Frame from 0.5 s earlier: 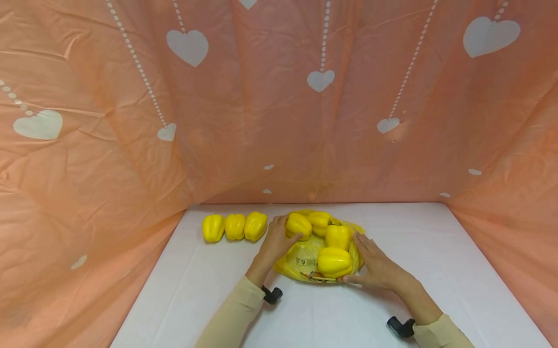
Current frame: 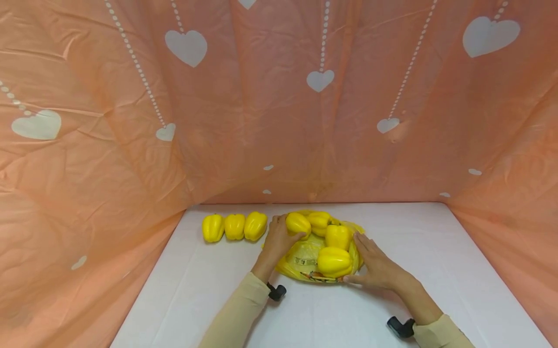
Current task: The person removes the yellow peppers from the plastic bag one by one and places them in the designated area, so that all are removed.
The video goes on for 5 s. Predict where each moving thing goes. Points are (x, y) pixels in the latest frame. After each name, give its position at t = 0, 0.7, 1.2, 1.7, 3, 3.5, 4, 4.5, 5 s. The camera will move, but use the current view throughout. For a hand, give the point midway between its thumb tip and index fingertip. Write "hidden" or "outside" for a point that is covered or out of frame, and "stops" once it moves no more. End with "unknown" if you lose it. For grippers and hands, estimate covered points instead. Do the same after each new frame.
yellow bell pepper: (298, 225) (299, 224) (299, 226) (298, 229) (275, 233) (266, 234) (256, 238) (251, 245) (247, 250)
left hand: (293, 225) (294, 225) (295, 227) (294, 229) (269, 235) (259, 237) (250, 240) (243, 245) (240, 251)

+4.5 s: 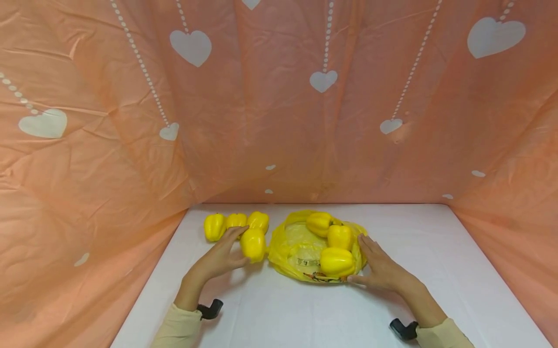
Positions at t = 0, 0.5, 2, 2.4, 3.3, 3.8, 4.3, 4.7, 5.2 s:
left hand: (245, 244) (242, 251) (241, 250) (244, 248) (274, 249) (291, 252) (307, 254) (315, 257) (323, 258)

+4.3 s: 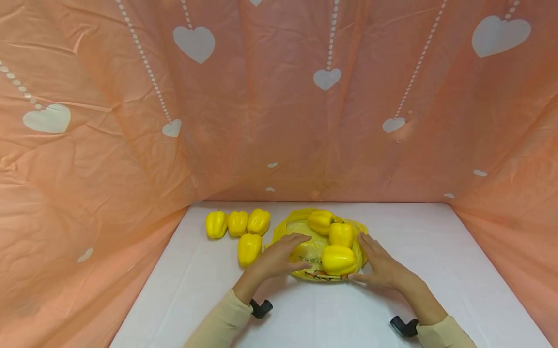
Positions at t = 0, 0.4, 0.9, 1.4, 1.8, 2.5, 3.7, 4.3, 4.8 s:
yellow bell pepper: (338, 259) (338, 259) (338, 259) (338, 260) (337, 258) (326, 253) (292, 234) (273, 229) (258, 225)
left hand: (308, 252) (317, 254) (324, 256) (329, 257) (328, 256) (316, 253) (282, 237) (263, 232) (248, 229)

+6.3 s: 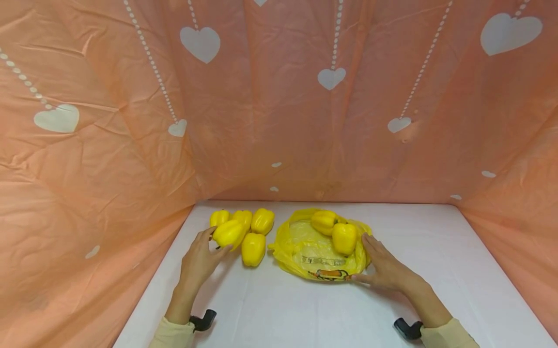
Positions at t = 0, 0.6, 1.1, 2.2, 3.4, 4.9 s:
left hand: (219, 238) (218, 243) (219, 246) (221, 245) (261, 238) (318, 242)

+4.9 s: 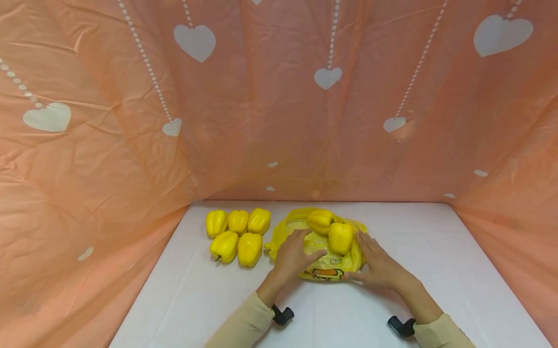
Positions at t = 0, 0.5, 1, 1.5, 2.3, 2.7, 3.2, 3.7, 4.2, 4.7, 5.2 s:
yellow bell pepper: (341, 238) (341, 238) (341, 238) (340, 237) (340, 236) (340, 236) (338, 238) (334, 238) (328, 238) (317, 232) (305, 226)
left hand: (315, 241) (321, 240) (329, 240) (332, 240) (333, 240) (332, 240) (329, 240) (326, 241) (319, 240) (308, 235) (296, 229)

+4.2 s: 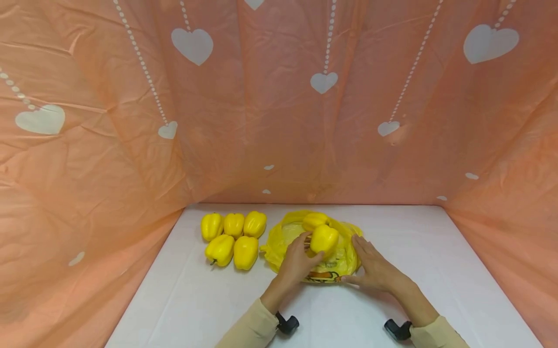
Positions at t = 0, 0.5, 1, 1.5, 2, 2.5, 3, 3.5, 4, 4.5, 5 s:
yellow bell pepper: (324, 241) (313, 235) (301, 229) (288, 224) (274, 222) (258, 220) (242, 221) (227, 221) (211, 222) (199, 228) (194, 238)
left hand: (315, 243) (304, 238) (292, 232) (278, 228) (264, 226) (247, 225) (231, 226) (215, 226) (199, 228) (187, 234) (182, 242)

